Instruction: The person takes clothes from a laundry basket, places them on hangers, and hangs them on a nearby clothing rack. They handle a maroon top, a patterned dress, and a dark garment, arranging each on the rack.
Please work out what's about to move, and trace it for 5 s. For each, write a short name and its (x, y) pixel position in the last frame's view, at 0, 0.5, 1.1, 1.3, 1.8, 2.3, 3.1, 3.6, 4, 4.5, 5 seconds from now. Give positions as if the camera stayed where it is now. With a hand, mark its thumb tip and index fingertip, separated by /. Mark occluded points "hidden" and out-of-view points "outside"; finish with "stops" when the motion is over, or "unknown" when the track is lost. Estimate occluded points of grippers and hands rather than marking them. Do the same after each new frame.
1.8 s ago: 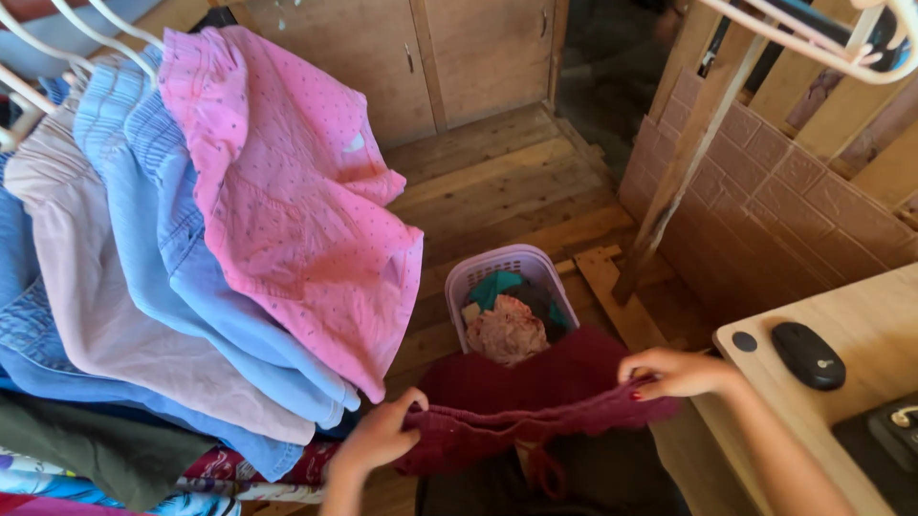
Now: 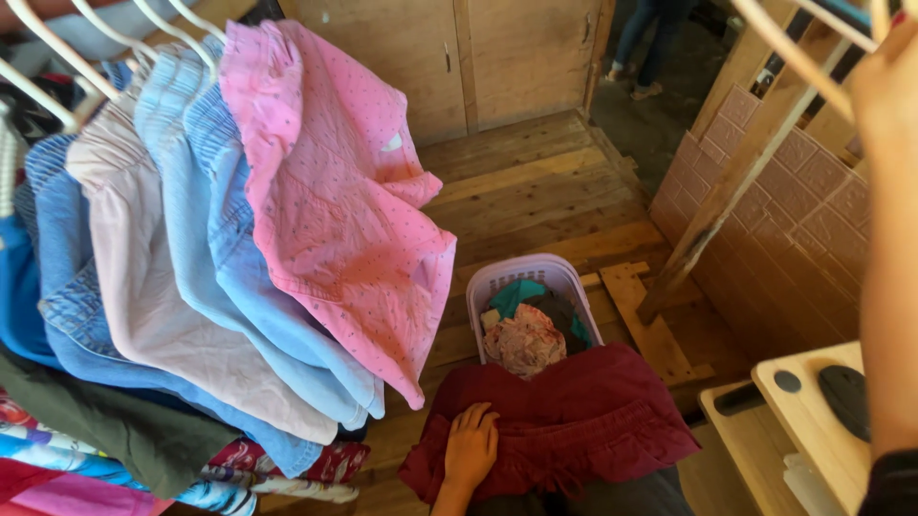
maroon shorts: (552, 423) (563, 426) (559, 437) (560, 436) (552, 416) (554, 423) (552, 422) (547, 414) (548, 405) (541, 397) (524, 384)
white plastic hanger: (796, 50) (634, 273) (631, 376) (641, 390) (661, 409) (619, 405) (581, 373) (597, 381) (595, 390) (563, 383) (506, 342)
left hand: (494, 429)/(499, 418) (453, 427)/(448, 426) (453, 471)/(478, 472) (470, 492)/(468, 443) (452, 434)/(477, 375) (485, 430)/(503, 396) (490, 386)/(497, 379) (494, 397)/(499, 388) (478, 415)/(469, 410) (458, 421)/(476, 399) (444, 375)/(454, 355)
right hand: (894, 35)/(888, 49) (730, 254)/(734, 253) (723, 355)/(732, 351) (750, 369)/(760, 369) (747, 398)/(769, 398) (655, 399)/(664, 405) (611, 389)/(612, 379) (592, 397)/(598, 381) (648, 346)/(633, 324) (690, 329)/(647, 314) (673, 369)/(616, 347)

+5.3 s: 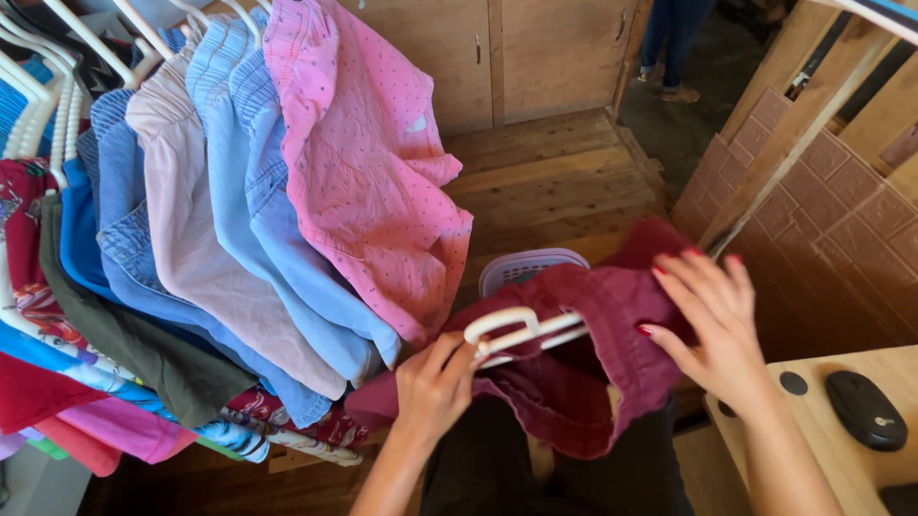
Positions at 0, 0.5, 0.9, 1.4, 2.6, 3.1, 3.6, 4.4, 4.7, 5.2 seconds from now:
maroon shorts: (559, 344) (578, 373) (597, 360) (603, 357) hidden (585, 124) (456, 134) (373, 147) stops
white plastic hanger: (534, 334) (556, 337) (634, 316) (619, 304) hidden (557, 1) outside (317, 14) stops
left hand: (479, 352)/(476, 344) (406, 350)/(431, 326) (437, 358)/(446, 329) (467, 347)/(466, 316) (494, 336)/(482, 299) (537, 326)/(533, 281) (502, 305)/(463, 260) (424, 326)/(442, 322) (462, 182)/(459, 151) (425, 278)/(422, 243)
right hand: (646, 333)/(653, 280) (688, 307)/(695, 301) (744, 290)/(754, 289) (738, 281)/(741, 278) unknown

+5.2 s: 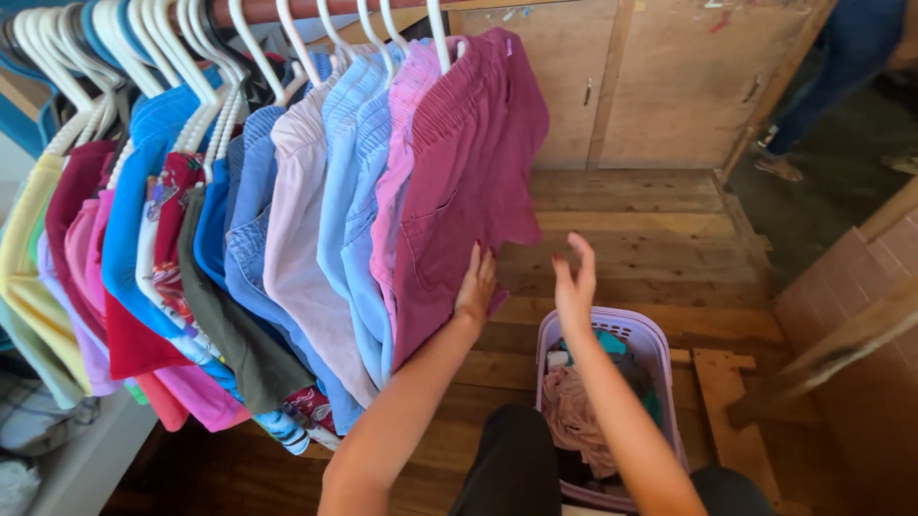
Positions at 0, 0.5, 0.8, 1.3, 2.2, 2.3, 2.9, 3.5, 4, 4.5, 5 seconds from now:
pink patterned garment: (577, 411) (577, 411) (577, 411) (577, 411) (577, 411) (577, 411) (606, 339) (602, 347) (602, 336) (627, 276) (680, 215)
left hand: (492, 313)/(496, 277) (487, 314)/(482, 302) (531, 303)/(517, 301) (504, 265)/(498, 245) (545, 339)/(542, 327) (555, 352)/(555, 343) (565, 420)/(567, 390) (574, 433)/(577, 420) (577, 433)/(573, 411) (586, 405)/(579, 378) (547, 379)/(553, 360)
right hand: (557, 256)/(571, 240) (540, 242)/(546, 247) (519, 255)/(525, 257) (508, 287)/(508, 281) (613, 401)/(607, 404) (613, 408)/(608, 411) (606, 443)/(609, 435) (587, 461)/(585, 448) (588, 438)/(590, 430) (617, 365)/(614, 359) (748, 345)/(740, 325)

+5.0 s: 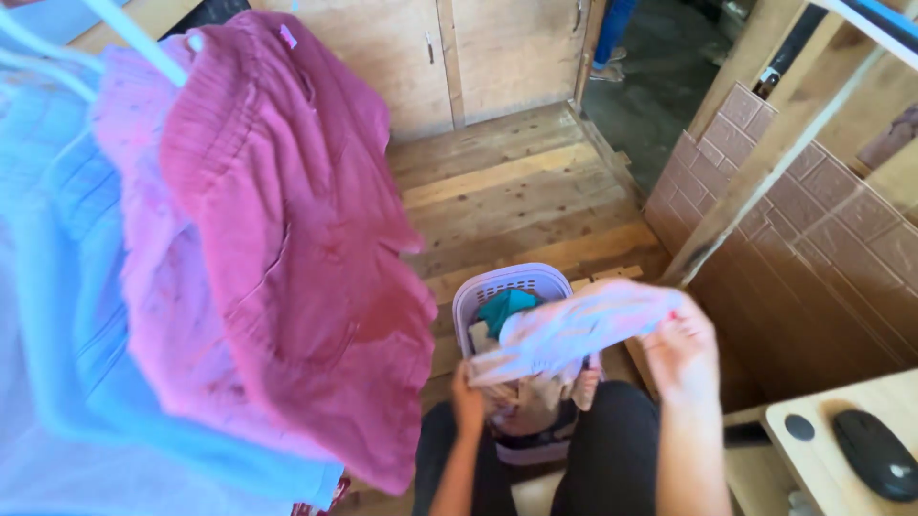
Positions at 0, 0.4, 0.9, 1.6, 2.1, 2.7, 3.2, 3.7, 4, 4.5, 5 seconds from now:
pink patterned garment: (567, 337) (586, 379) (536, 452) (533, 376) outside outside (547, 496) (547, 499) (552, 503) outside (561, 515)
left hand: (478, 381)/(478, 359) (478, 390)/(484, 375) (536, 321)/(565, 290) (441, 251)/(448, 219) (321, 383)/(319, 328) (450, 481)/(481, 458) (516, 481)/(505, 444) (513, 469)/(531, 451) (493, 445)/(509, 428) (559, 458)/(555, 440) (520, 411)/(529, 419)
right hand: (660, 322)/(646, 296) (682, 279)/(670, 256) (558, 343)/(554, 312) (618, 318)/(612, 289) (779, 343)/(783, 291) (651, 405)/(633, 385) (561, 476)/(544, 445) (569, 440)/(559, 438) (555, 458)/(546, 443) (579, 435)/(564, 433) (544, 445)/(550, 429)

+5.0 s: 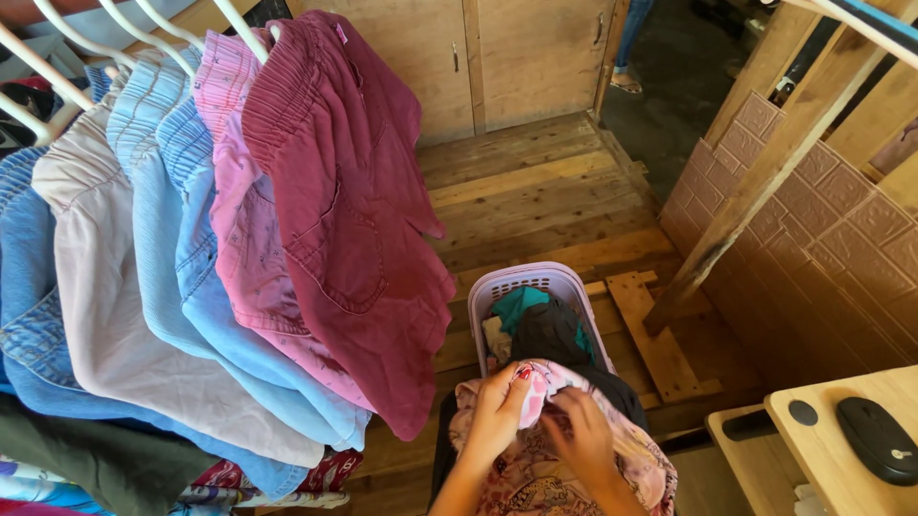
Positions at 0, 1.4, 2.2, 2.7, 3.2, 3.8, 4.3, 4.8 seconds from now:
pink patterned garment: (556, 441) (542, 447) (542, 436) (553, 428) (549, 424) (539, 444) (530, 433) (592, 392)
left hand: (525, 372)/(534, 381) (546, 405)/(554, 417) (583, 417)/(581, 379) (511, 367)/(518, 362) (491, 335)/(503, 338) (509, 336)/(517, 337) (528, 373)/(538, 352) (535, 421)/(556, 398)
right hand: (548, 414)/(553, 398) (594, 388)/(588, 382) (617, 369)/(602, 358) (609, 357)/(597, 343) (601, 359)/(597, 337) (557, 413)/(557, 375) (607, 411)/(604, 402) (658, 393)/(681, 338)

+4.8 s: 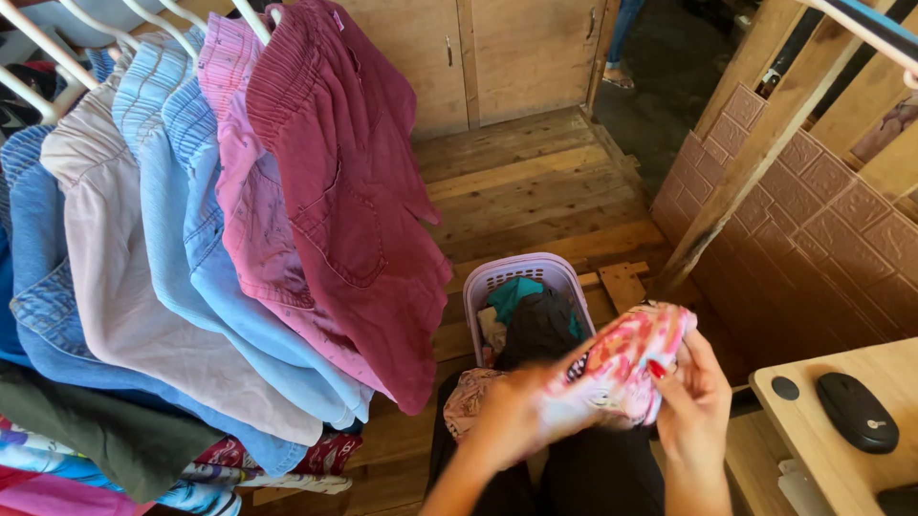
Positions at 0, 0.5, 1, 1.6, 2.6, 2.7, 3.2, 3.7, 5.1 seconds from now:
pink patterned garment: (588, 376) (527, 367) (498, 382) (514, 375) (555, 383) (554, 385) (516, 397) (553, 376) (564, 357)
left hand: (533, 405)/(553, 383) (488, 329)/(497, 332) (503, 339)/(514, 321) (462, 323)/(454, 294) (532, 387)/(537, 392) (528, 380)/(527, 389) (509, 353)/(514, 366) (553, 360)/(550, 329) (547, 372)/(547, 346)
right hand: (652, 374)/(674, 321) (614, 346)/(619, 329) (525, 392)/(521, 375) (602, 363)/(596, 363) (637, 329)/(629, 331) (638, 325)/(629, 327) (556, 370)/(552, 367) (583, 335)/(572, 324) (580, 337)/(563, 303)

